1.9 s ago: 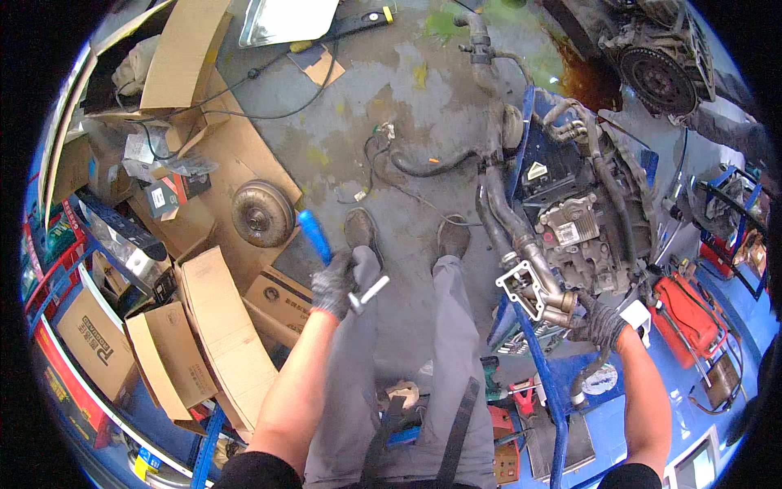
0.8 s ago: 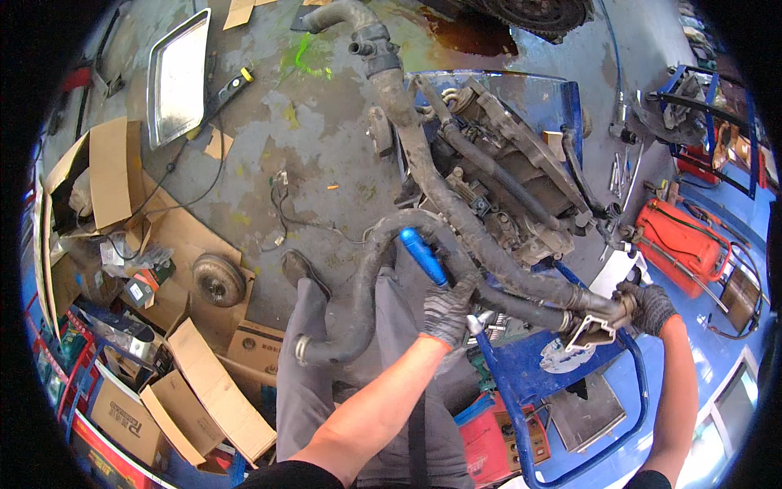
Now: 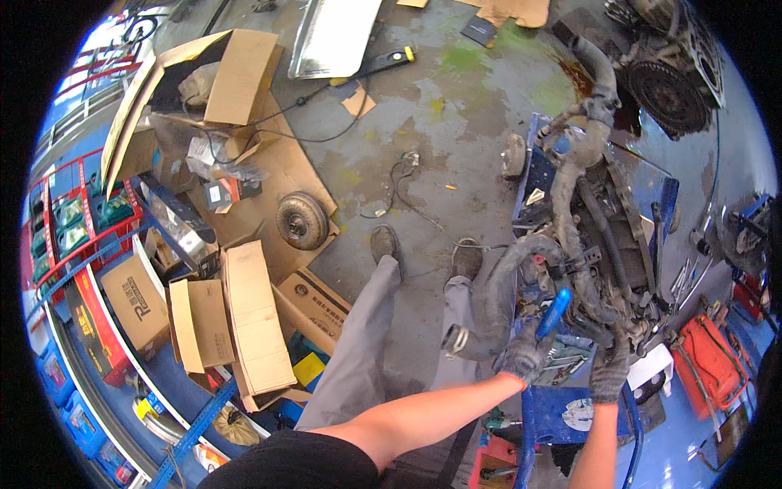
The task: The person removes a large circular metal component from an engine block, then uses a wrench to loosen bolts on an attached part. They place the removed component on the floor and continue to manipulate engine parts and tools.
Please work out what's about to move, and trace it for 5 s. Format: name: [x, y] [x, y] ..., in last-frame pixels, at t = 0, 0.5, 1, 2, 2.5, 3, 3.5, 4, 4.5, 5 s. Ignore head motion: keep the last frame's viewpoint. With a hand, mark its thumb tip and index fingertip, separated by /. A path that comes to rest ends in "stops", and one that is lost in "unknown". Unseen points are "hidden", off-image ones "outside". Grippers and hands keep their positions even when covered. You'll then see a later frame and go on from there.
blue-handled ratchet wrench: [544, 328] [453, 380] [169, 288] outside hidden [470, 217] [483, 78] outside outside hidden
left hand: [553, 336]/[540, 325] [451, 396]/[459, 363] [178, 296]/[184, 294] outside unknown
right hand: [604, 345]/[619, 325] [508, 398]/[545, 359] [469, 381]/[485, 362] unknown

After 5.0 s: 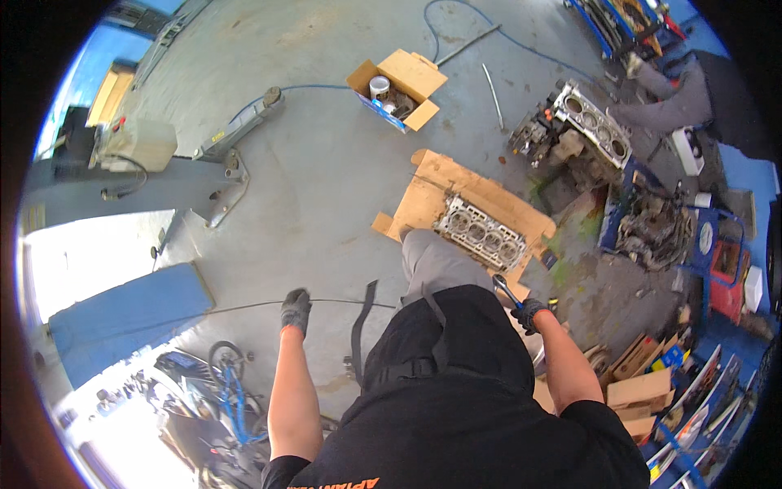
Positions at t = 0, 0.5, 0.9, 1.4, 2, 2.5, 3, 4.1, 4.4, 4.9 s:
blue-handled ratchet wrench: [512, 297] [465, 232] [460, 166] [389, 138] [379, 146] [376, 144] [374, 116] [410, 214] stops
small open cardboard box of parts: [393, 93] [393, 93] [393, 93] [393, 93] [386, 99] [343, 79] [379, 50] stops
left hand: [306, 296]/[306, 291] [269, 221]/[267, 219] [307, 131]/[308, 130] [368, 112]/[364, 123] [354, 112]/[354, 112] [305, 74]/[303, 69] [332, 99]/[337, 100] [519, 123]/[535, 110] [524, 121]/[539, 113] [537, 122]/[541, 128]
right hand: [511, 313]/[514, 317] [463, 256]/[472, 259] [441, 202]/[447, 204] [380, 163]/[377, 167] [367, 170]/[364, 176] [365, 166]/[363, 173] [365, 121]/[360, 134] [405, 226]/[400, 229] [450, 262]/[445, 272] [468, 236]/[473, 245]

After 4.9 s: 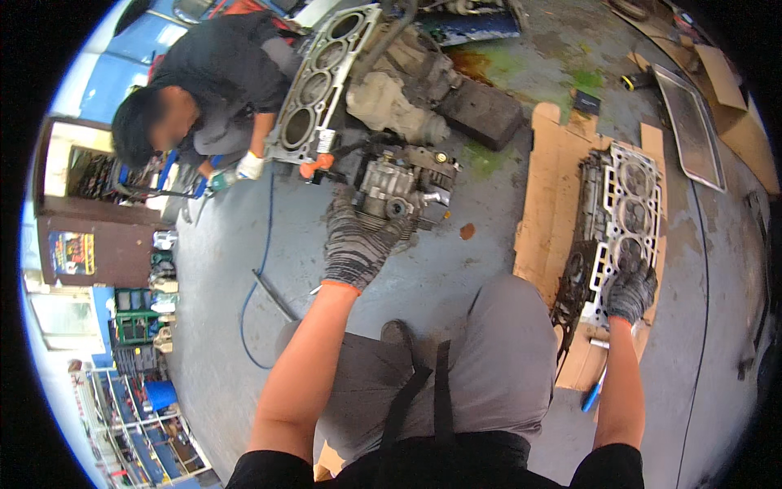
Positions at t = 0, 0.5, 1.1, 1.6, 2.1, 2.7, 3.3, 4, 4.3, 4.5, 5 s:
left hand: [362, 192]/[374, 177] [399, 213]/[357, 184] [397, 210]/[364, 190] [413, 235]/[353, 204] [407, 257]/[342, 211] [399, 249]/[346, 209] [373, 238]/[341, 207] [401, 218]/[357, 186] [408, 224]/[376, 181] [410, 237]/[367, 188] [411, 241]/[380, 196]
right hand: [631, 269]/[641, 254] [634, 262]/[638, 251] [638, 258]/[641, 260] [636, 271]/[642, 256] [634, 271]/[645, 265] [636, 282]/[645, 265] [637, 288]/[645, 271] [630, 275]/[632, 247] [632, 281]/[638, 253] [629, 283]/[632, 252] [635, 280]/[639, 267]

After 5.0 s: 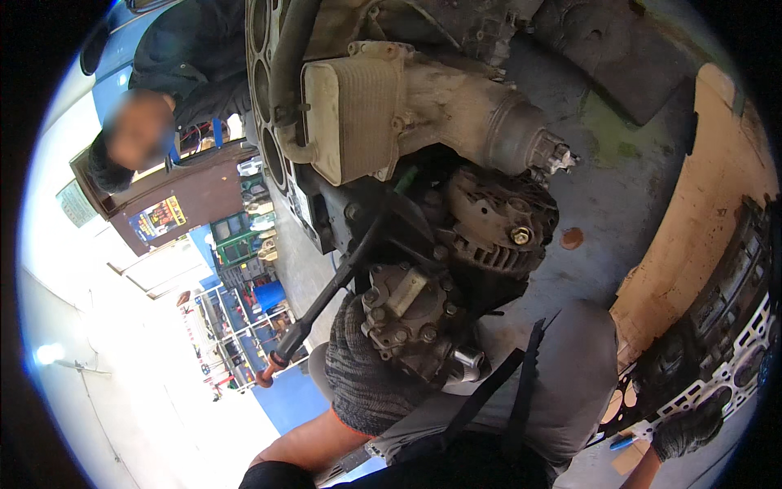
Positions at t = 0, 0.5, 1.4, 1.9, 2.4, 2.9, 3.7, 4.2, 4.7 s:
left hand: [449, 354]/[409, 288] [452, 356]/[419, 291] [451, 352]/[400, 288] [449, 424]/[461, 411] [433, 289]/[431, 254] [486, 279]/[486, 254] [477, 262]/[482, 239] [497, 263]/[504, 233] [496, 344]/[514, 326]
right hand: [709, 406]/[724, 391] [710, 402]/[723, 389] [716, 385]/[738, 380] [700, 309]/[725, 268] [572, 163]/[604, 87] [439, 180]/[512, 141] [433, 145]/[520, 119] [588, 123]/[616, 82] [603, 245]/[618, 197]

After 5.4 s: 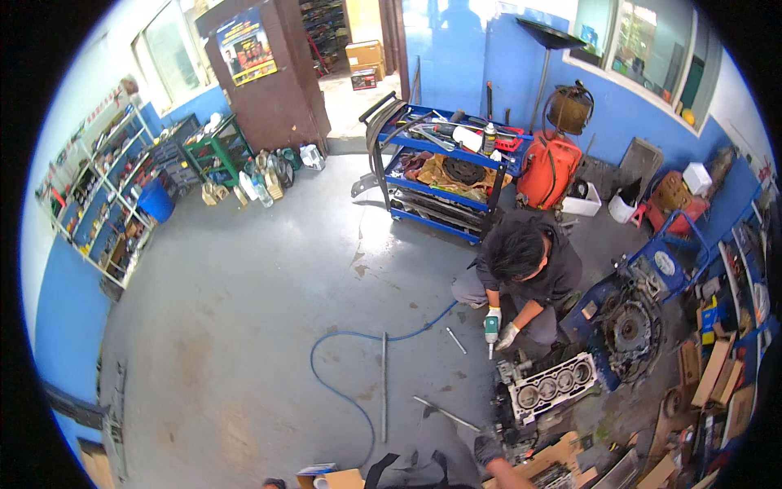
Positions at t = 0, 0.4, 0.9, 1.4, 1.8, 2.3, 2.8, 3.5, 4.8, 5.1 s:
left hand: [284, 472]/[284, 471] [314, 398]/[313, 395] [293, 296]/[291, 296] [323, 182]/[324, 186] [312, 219]/[311, 222] [323, 172]/[322, 176] [367, 135]/[367, 137] [341, 167]/[340, 170] [344, 174]/[343, 175] [346, 176]/[345, 177]
right hand: [476, 443]/[477, 445] [427, 350]/[427, 349] [415, 261]/[413, 253] [412, 205]/[411, 200] [440, 187]/[442, 186] [467, 163]/[471, 164] [455, 149]/[462, 146] [458, 137]/[458, 137] [454, 155]/[461, 151] [444, 130]/[444, 126]

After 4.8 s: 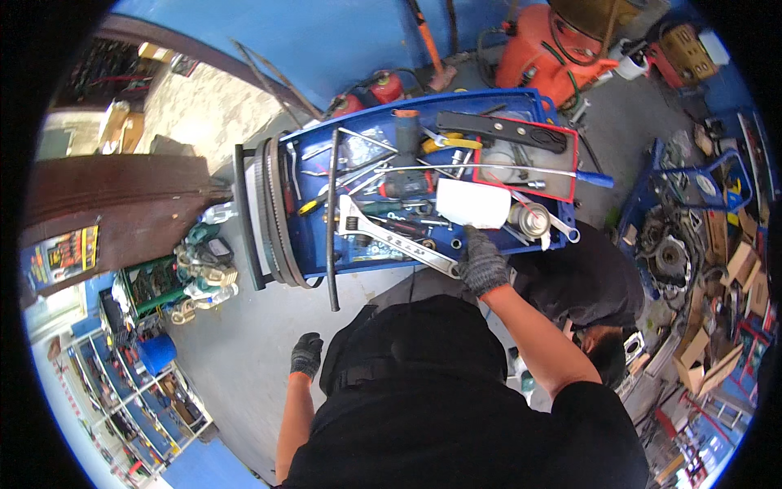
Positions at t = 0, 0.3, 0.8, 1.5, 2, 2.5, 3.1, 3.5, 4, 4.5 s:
chrome socket extension bar: [464, 163] [464, 163] [464, 163] hidden hidden [398, 405] [385, 462] [428, 476] [473, 487] [595, 452]
left hand: [318, 342]/[315, 336] [328, 354]/[325, 348] [352, 396]/[352, 393] [336, 370]/[338, 366] [306, 358]/[306, 355] [281, 306]/[283, 301] [381, 375]/[381, 367] [450, 414]/[450, 405] [516, 432]/[516, 425] [550, 435]/[545, 430]
right hand: [462, 258]/[465, 227] [424, 241]/[416, 226] [414, 247]/[405, 237] [448, 154]/[446, 139] [428, 171]/[449, 160] [394, 419]/[400, 411] [372, 460]/[370, 459] [418, 477]/[416, 475] outside/[467, 488] [593, 459]/[595, 453]

